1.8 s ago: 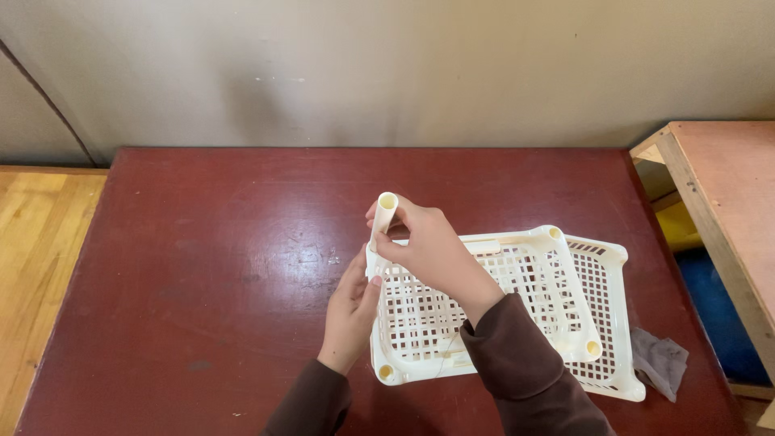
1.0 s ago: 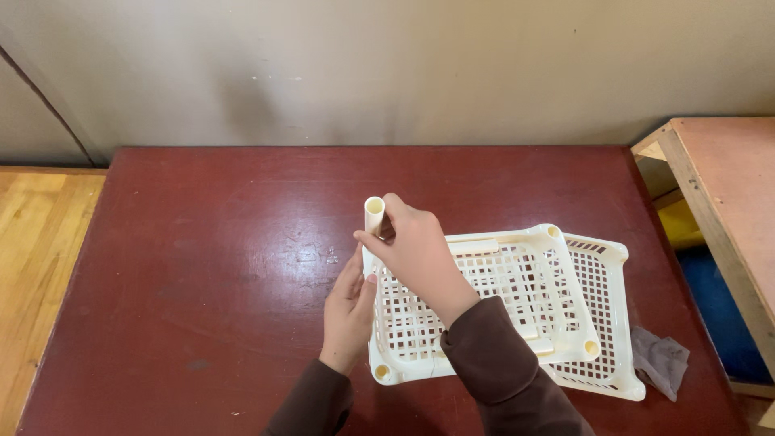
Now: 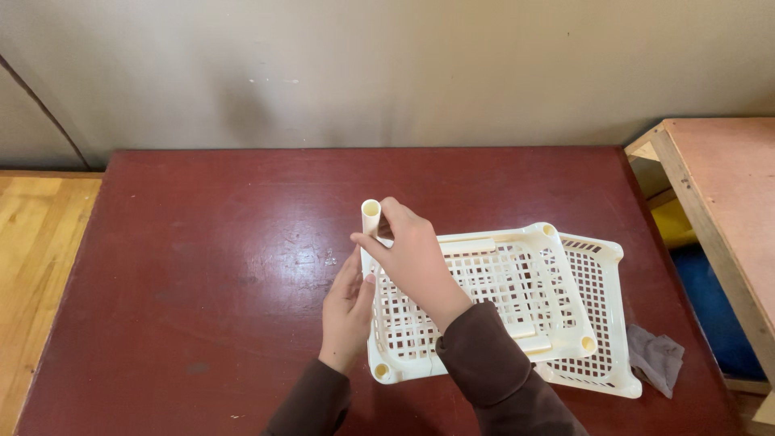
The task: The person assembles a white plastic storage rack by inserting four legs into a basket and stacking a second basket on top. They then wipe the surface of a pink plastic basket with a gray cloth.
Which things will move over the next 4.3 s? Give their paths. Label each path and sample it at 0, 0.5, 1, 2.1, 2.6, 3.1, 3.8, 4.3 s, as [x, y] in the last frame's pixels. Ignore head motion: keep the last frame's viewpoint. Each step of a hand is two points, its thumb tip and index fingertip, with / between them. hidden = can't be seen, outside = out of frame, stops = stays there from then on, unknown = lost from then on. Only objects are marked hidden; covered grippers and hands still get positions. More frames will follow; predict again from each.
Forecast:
white plastic tube leg: [457, 247] [457, 247] [457, 247] [475, 249] [501, 268] [566, 281] [631, 225] [632, 203]
left hand: [372, 277]/[365, 243] [373, 279]/[365, 244] [376, 281]/[366, 247] [379, 281]/[363, 249] [425, 307]/[392, 270] [487, 316]/[488, 286] [552, 363]/[525, 304] [539, 366]/[533, 318]
right hand: [353, 237]/[375, 223] [365, 236]/[364, 220] [367, 249]/[360, 210] [485, 254]/[477, 243] [496, 284]/[482, 260] [512, 290]/[500, 264] [574, 235]/[566, 213] [588, 213]/[581, 190]

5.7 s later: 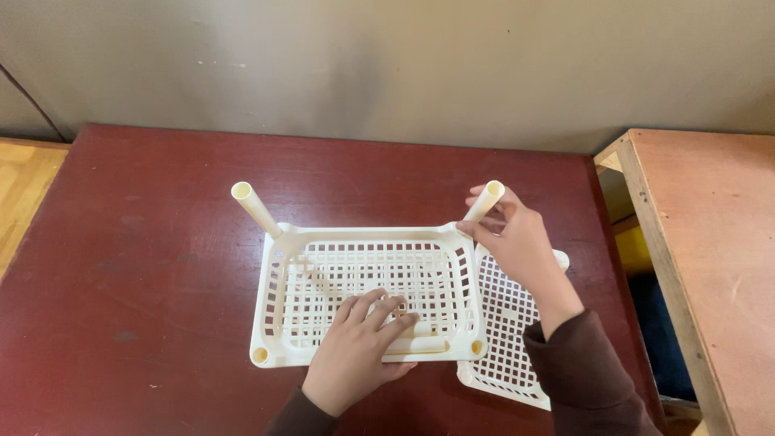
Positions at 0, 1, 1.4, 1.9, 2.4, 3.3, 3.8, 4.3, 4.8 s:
white plastic tube leg: [480, 208] [481, 207] [480, 203] [482, 204] [479, 206] [481, 202] [462, 201] stops
white plastic tube leg: [409, 328] [409, 328] [409, 328] [409, 328] [409, 328] [409, 328] [391, 325] [362, 303] [359, 285]
left hand: [411, 363]/[414, 317] [411, 363]/[416, 314] [410, 364]/[414, 314] [410, 362]/[413, 314] [409, 362]/[411, 312] [418, 342]/[409, 318] [397, 329]/[389, 316] [345, 322]/[341, 299] [311, 342]/[295, 308]
right hand: [465, 224]/[478, 192] [471, 220]/[477, 183] [468, 217]/[471, 199] [460, 213]/[481, 209] [478, 217]/[476, 199] [465, 211]/[492, 207] [413, 320]/[412, 290] [366, 317]/[361, 292] [318, 314]/[316, 292]

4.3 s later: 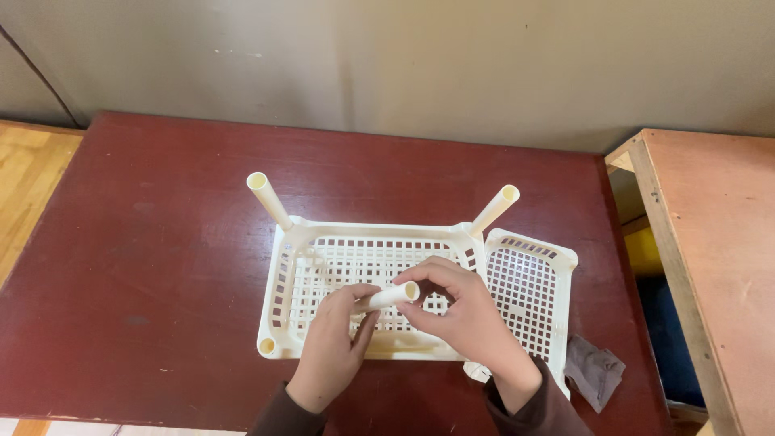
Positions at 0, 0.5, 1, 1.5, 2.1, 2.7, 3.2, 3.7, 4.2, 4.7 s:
white plastic tube leg: [383, 299] [359, 285] [283, 319] [243, 326] [236, 322] [248, 327] [235, 329] [248, 331] [243, 327] [250, 330]
left hand: [375, 315]/[372, 292] [345, 332]/[330, 299] [317, 370]/[286, 284] [299, 338]/[302, 292] [308, 337]/[280, 269] [312, 343]/[280, 272] [310, 339]/[281, 269] [311, 334]/[285, 271] stops
right hand: [400, 308]/[395, 284] [351, 305]/[348, 284] [281, 340]/[276, 312] [253, 346]/[246, 325] [247, 337]/[244, 317] [250, 342]/[255, 318] [243, 354]/[238, 303] [257, 340]/[250, 324] [228, 345]/[247, 314] [242, 344]/[242, 325]

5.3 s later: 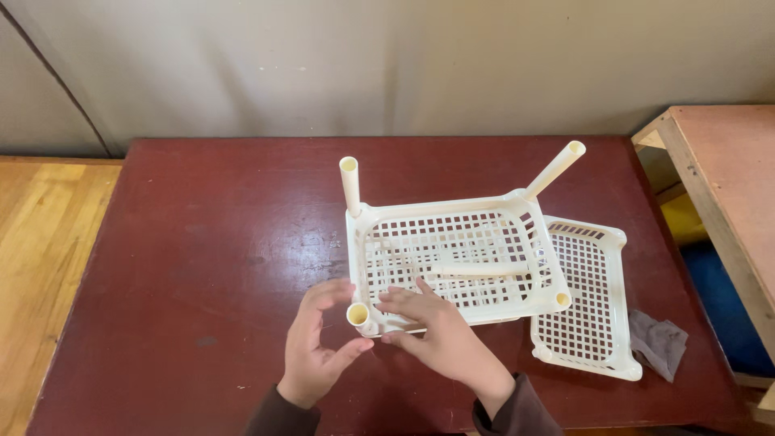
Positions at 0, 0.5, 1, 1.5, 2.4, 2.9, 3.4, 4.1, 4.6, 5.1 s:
white plastic tube leg: [361, 319] [356, 323] [356, 317] [355, 322] [341, 303] [351, 299] stops
white plastic tube leg: [480, 269] [480, 269] [480, 269] [480, 269] [471, 257] [521, 283] [593, 296] [682, 290] [688, 286] [683, 282]
left hand: [372, 342]/[350, 295] [366, 326]/[356, 311] [365, 332]/[357, 305] [358, 324]/[366, 318] [359, 310]/[350, 277] [418, 354]/[408, 330] [469, 338]/[473, 303] [504, 320]/[501, 305] [500, 316]/[499, 310] [497, 315]/[496, 309]
right hand: [388, 337]/[379, 305] [388, 333]/[378, 323] [393, 326]/[377, 318] [386, 330]/[378, 322] [491, 275]/[481, 249] [503, 290]/[505, 271] [527, 288]/[525, 270] [581, 303]/[575, 286] stops

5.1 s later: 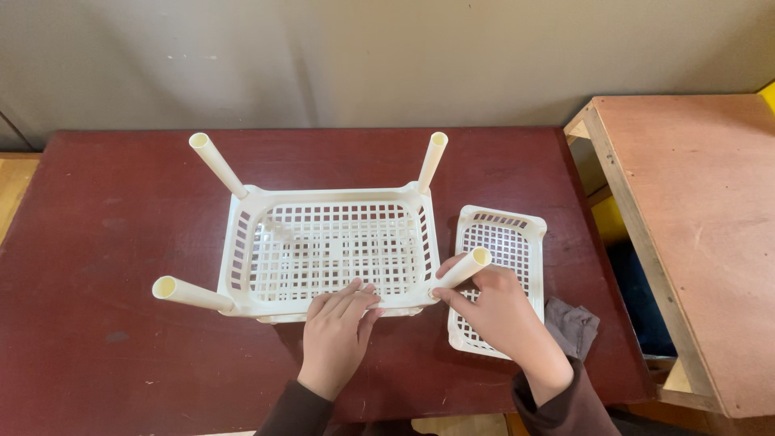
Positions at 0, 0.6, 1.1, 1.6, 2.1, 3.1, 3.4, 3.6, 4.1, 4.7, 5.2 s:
white plastic tube leg: [459, 272] [452, 269] [447, 279] [450, 278] [450, 280] [452, 282] [451, 282] [449, 285] [445, 283] stops
right hand: [438, 291]/[440, 276] [428, 288]/[444, 278] [424, 301]/[440, 270] [441, 290]/[442, 272] [445, 298]/[444, 254] [445, 293]/[438, 275] [434, 293]/[451, 277] [427, 294]/[444, 262] [428, 291]/[437, 277] [442, 294]/[437, 275] [460, 298]/[463, 271]

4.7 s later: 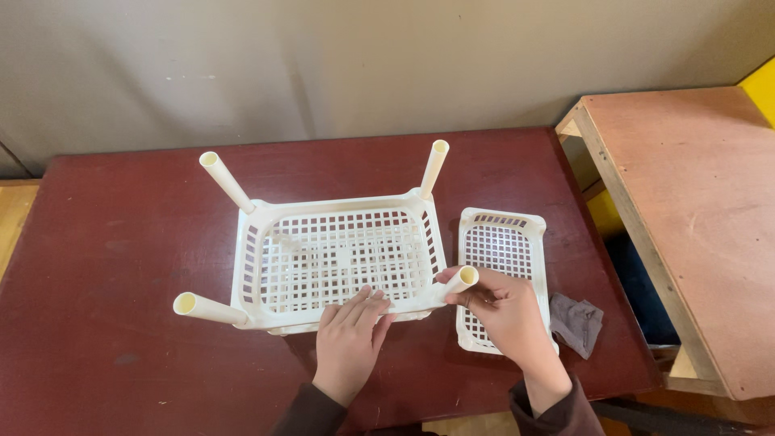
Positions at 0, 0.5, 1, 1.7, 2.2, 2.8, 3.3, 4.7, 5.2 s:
white plastic lattice basket: [503, 280] [503, 280] [503, 280] [512, 272] [544, 200] [507, 140] [424, 164] [315, 225] [304, 231]
left hand: [387, 314]/[383, 306] [387, 316]/[384, 306] [390, 314]/[391, 304] [392, 307]/[383, 300] [388, 304]/[381, 292] [342, 290]/[339, 259] [221, 290]/[241, 240] [152, 307]/[193, 296] [176, 289]/[195, 290]
right hand: [452, 294]/[446, 276] [469, 297]/[470, 270] [443, 330]/[465, 298] [474, 319]/[479, 294] [522, 278]/[524, 245] [553, 255]/[540, 229] [515, 265]/[496, 239] [452, 298]/[416, 282] [445, 291]/[415, 270]

